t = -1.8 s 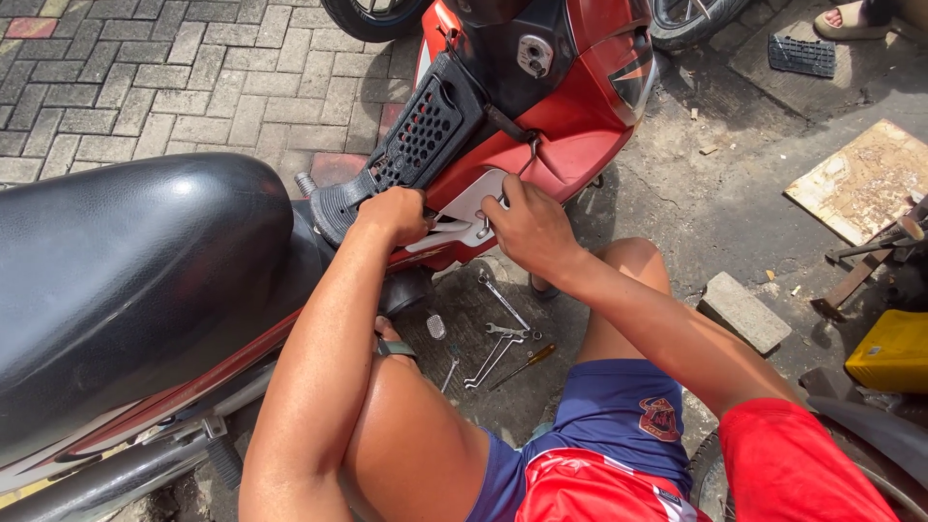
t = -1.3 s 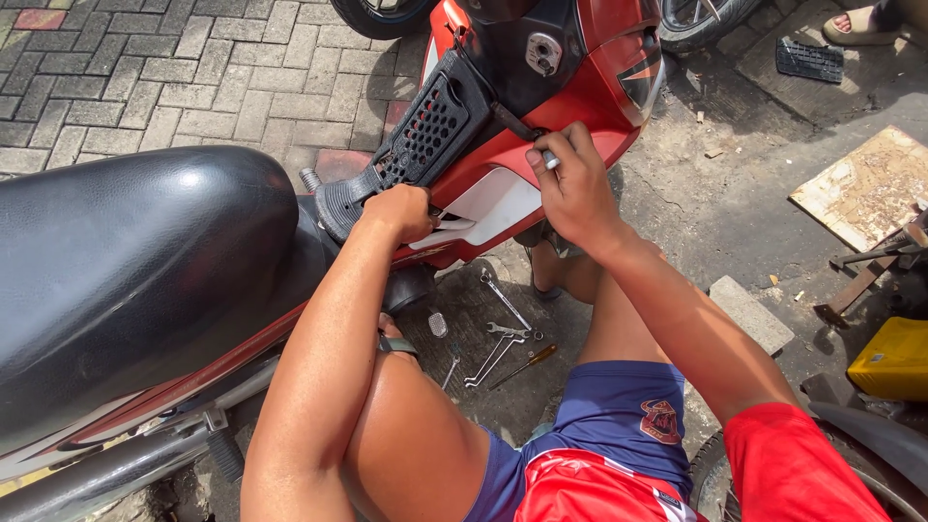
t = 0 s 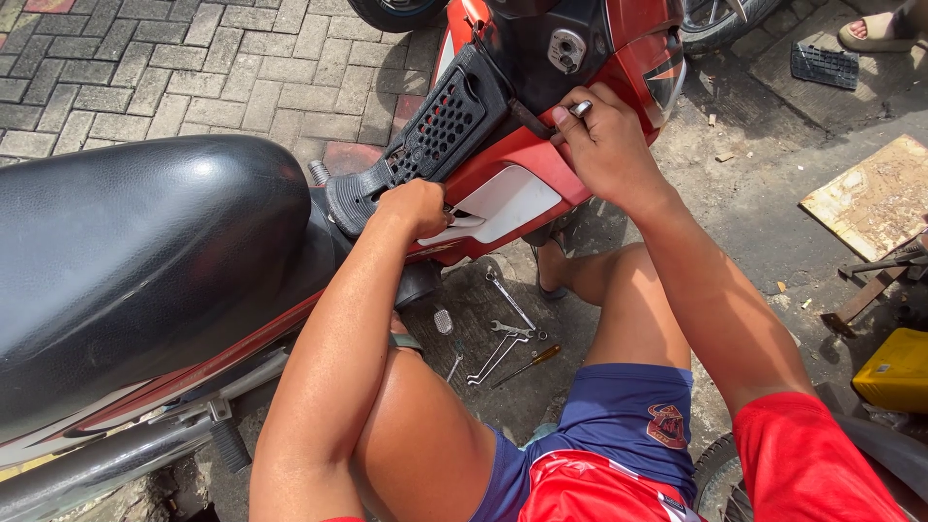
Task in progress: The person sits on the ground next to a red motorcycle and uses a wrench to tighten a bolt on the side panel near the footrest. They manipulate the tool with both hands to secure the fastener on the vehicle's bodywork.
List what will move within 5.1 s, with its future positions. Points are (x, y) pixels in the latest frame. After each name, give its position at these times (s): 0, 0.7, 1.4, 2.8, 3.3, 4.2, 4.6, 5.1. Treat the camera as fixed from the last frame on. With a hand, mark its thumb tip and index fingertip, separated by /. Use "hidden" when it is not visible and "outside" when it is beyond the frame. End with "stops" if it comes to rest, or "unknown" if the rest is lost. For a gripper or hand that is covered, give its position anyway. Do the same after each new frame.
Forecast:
silver offset ring wrench: (571, 117) (524, 181) (531, 297) (620, 253) (637, 206) (545, 178) (542, 172) (533, 175)
left hand: (444, 222)/(429, 214) (443, 221)/(431, 209) (493, 169)/(490, 162) (558, 144)/(556, 144) (549, 143)/(556, 129) (490, 147)/(498, 118) (482, 152)/(503, 109) (473, 161)/(499, 112)
right hand: (562, 116)/(559, 125) (500, 200)/(509, 204) (535, 310)/(530, 310) (632, 245)/(625, 257) (698, 234)/(658, 232) (536, 199)/(530, 201) (531, 187)/(527, 189) (521, 192)/(511, 197)

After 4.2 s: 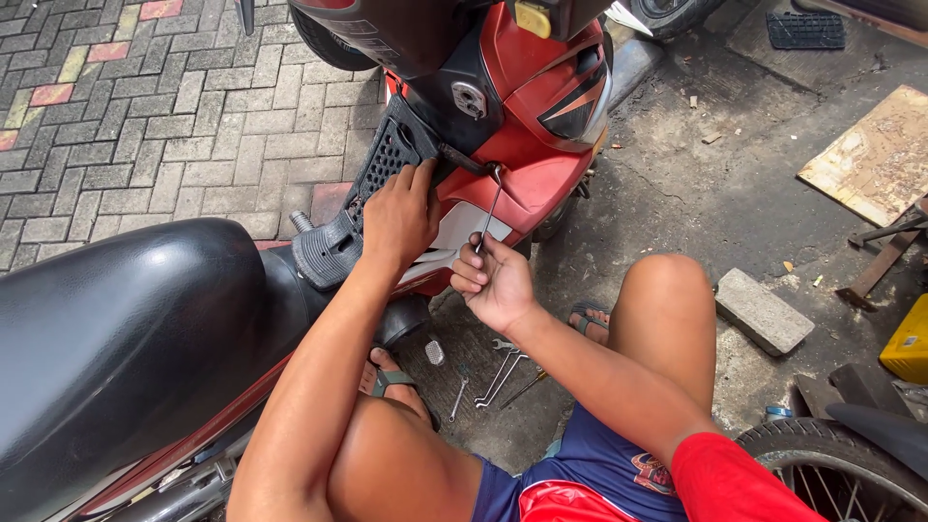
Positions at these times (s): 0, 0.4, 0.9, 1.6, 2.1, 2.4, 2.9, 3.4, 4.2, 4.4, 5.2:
silver offset ring wrench: (490, 212) (486, 207) (483, 207) (489, 202) (477, 203) (480, 213) (484, 211) (472, 188) (499, 256) (537, 250) (560, 237)
left hand: (430, 192)/(431, 163) (424, 197)/(433, 155) (420, 205)/(432, 156) (418, 210)/(426, 160) (417, 211)/(429, 160) (418, 213)/(429, 163) (419, 219)/(427, 164) (420, 222)/(428, 168) (436, 199)/(440, 165) (481, 184)/(482, 174) (509, 168)/(505, 168)
right hand: (486, 233)/(478, 237) (479, 222)/(472, 227) (475, 225)/(463, 233) (487, 206)/(482, 203) (472, 210)/(456, 212) (474, 228)/(459, 232) (482, 222)/(474, 225) (476, 189)/(464, 184) (503, 276)/(490, 284) (538, 272)/(524, 280) (561, 264)/(545, 271)

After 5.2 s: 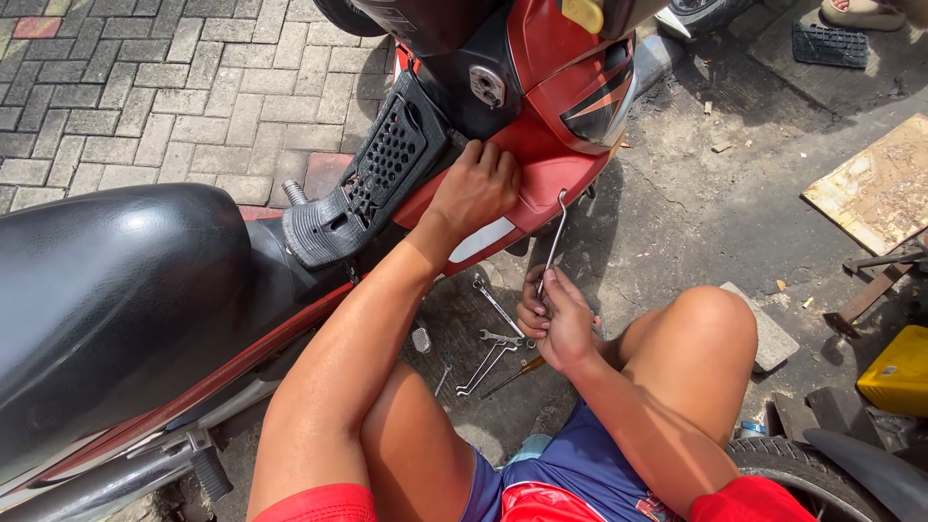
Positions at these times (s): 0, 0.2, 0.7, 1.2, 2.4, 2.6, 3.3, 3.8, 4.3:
silver offset ring wrench: (554, 242) (550, 242) (525, 223) (515, 211) (471, 198) (467, 211) (480, 218) (480, 191) (479, 214)
left hand: (508, 165)/(504, 164) (510, 163)/(504, 164) (486, 165)/(473, 145) (484, 156)/(469, 138) (481, 151)/(472, 146) (477, 160)/(478, 149) (468, 157)/(478, 151) stops
right hand: (552, 270)/(534, 276) (548, 269)/(530, 275) (536, 261)/(532, 220) (523, 249)/(522, 210) (459, 195)/(483, 178) (451, 218)/(481, 196) (476, 231)/(494, 205) (477, 184)/(476, 180) (461, 242)/(484, 210)

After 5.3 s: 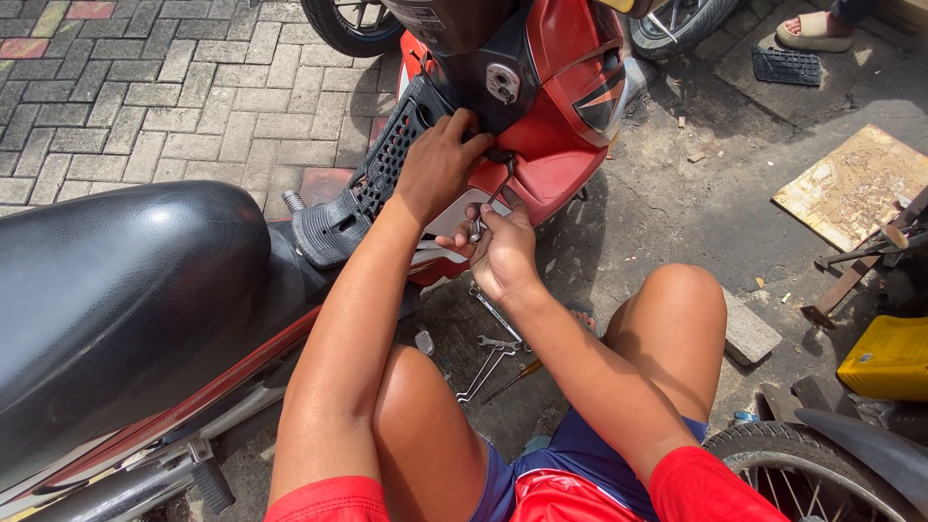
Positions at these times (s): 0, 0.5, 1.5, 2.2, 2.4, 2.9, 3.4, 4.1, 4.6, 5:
silver offset ring wrench: (492, 199) (492, 188) (492, 195) (486, 210) (494, 220) (498, 197) (483, 208) (522, 273) (520, 273) (528, 270)
left hand: (481, 154)/(488, 143) (482, 154)/(488, 143) (480, 158)/(489, 147) (481, 155)/(490, 146) (483, 154)/(492, 146) (482, 151)/(491, 145) (482, 152)/(493, 146) (515, 158)/(514, 154) (521, 151)/(514, 157) (519, 150)/(515, 154)
right hand: (489, 208)/(501, 185) (489, 185)/(496, 170) (489, 205)/(499, 187) (473, 227)/(491, 200) (481, 245)/(502, 209) (496, 209)/(506, 190) (466, 227)/(485, 201) (520, 296)/(530, 256) (529, 308)/(523, 273) (536, 302)/(531, 267)

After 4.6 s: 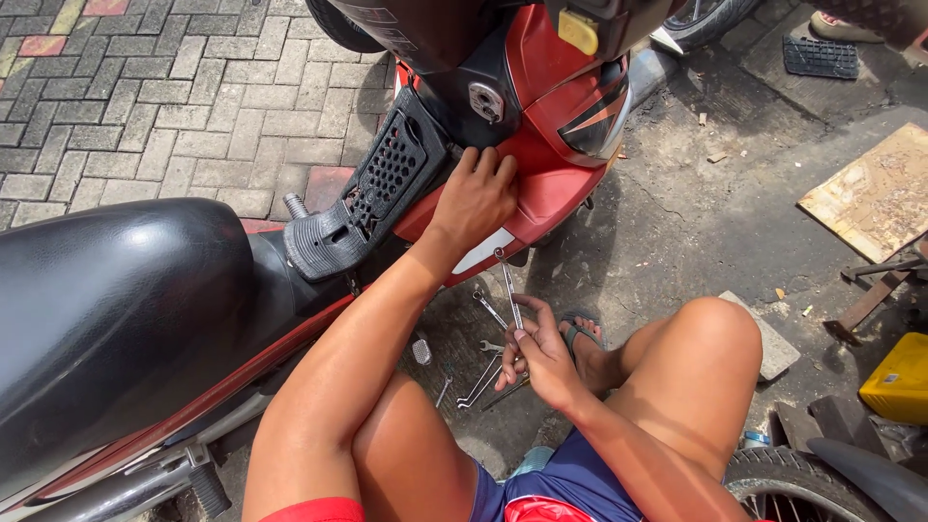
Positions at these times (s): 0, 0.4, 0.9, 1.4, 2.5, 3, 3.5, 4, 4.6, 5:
silver offset ring wrench: (512, 297) (521, 293) (525, 288) (527, 291) (516, 280) (479, 225) (471, 217) (472, 237) (475, 217) (471, 236)
left hand: (509, 172)/(503, 177) (507, 171)/(504, 174) (506, 174)/(506, 172) (505, 173)/(503, 171) (476, 182)/(484, 166) (464, 171)/(470, 166) (463, 168)/(468, 165) (469, 176)/(476, 169) stops
right hand: (521, 334)/(515, 297) (529, 328)/(524, 290) (532, 323)/(529, 285) (534, 324)/(531, 286) (521, 277)/(503, 274) (489, 217)/(478, 214) (483, 205)/(470, 207) (479, 229)/(464, 228) (483, 201)/(474, 203) (475, 225)/(465, 227)

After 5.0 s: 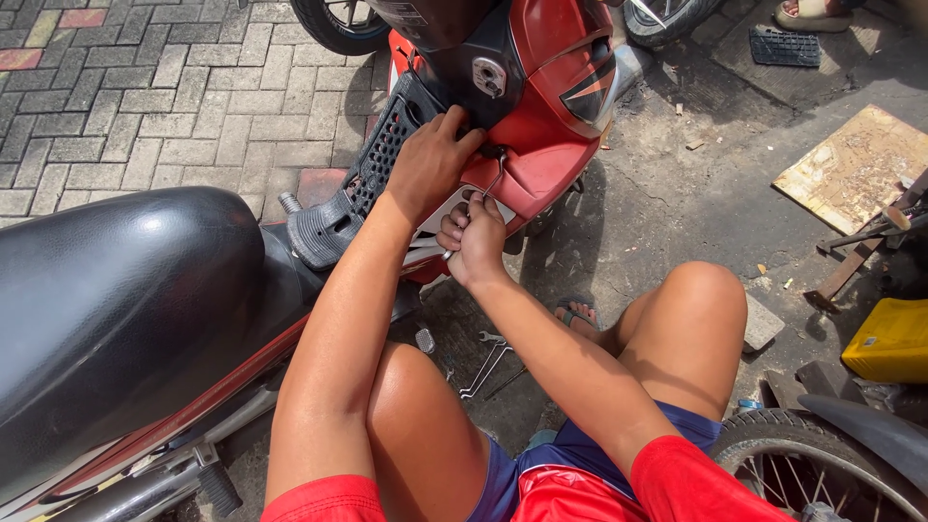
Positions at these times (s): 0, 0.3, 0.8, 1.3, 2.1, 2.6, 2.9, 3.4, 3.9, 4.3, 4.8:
silver offset ring wrench: (477, 204) (474, 190) (475, 184) (476, 202) (475, 192) (474, 199) (475, 185) (473, 190) (481, 170) (475, 190) (475, 196)
right hand: (481, 194)/(472, 195) (486, 178)/(475, 178) (482, 168)/(475, 173) (479, 192)/(473, 194) (468, 180)/(469, 188) (471, 186)/(467, 187) (477, 169)/(476, 170) (471, 174)/(472, 180) (477, 151)/(483, 151) (467, 174)/(472, 184) (460, 186)/(458, 186)

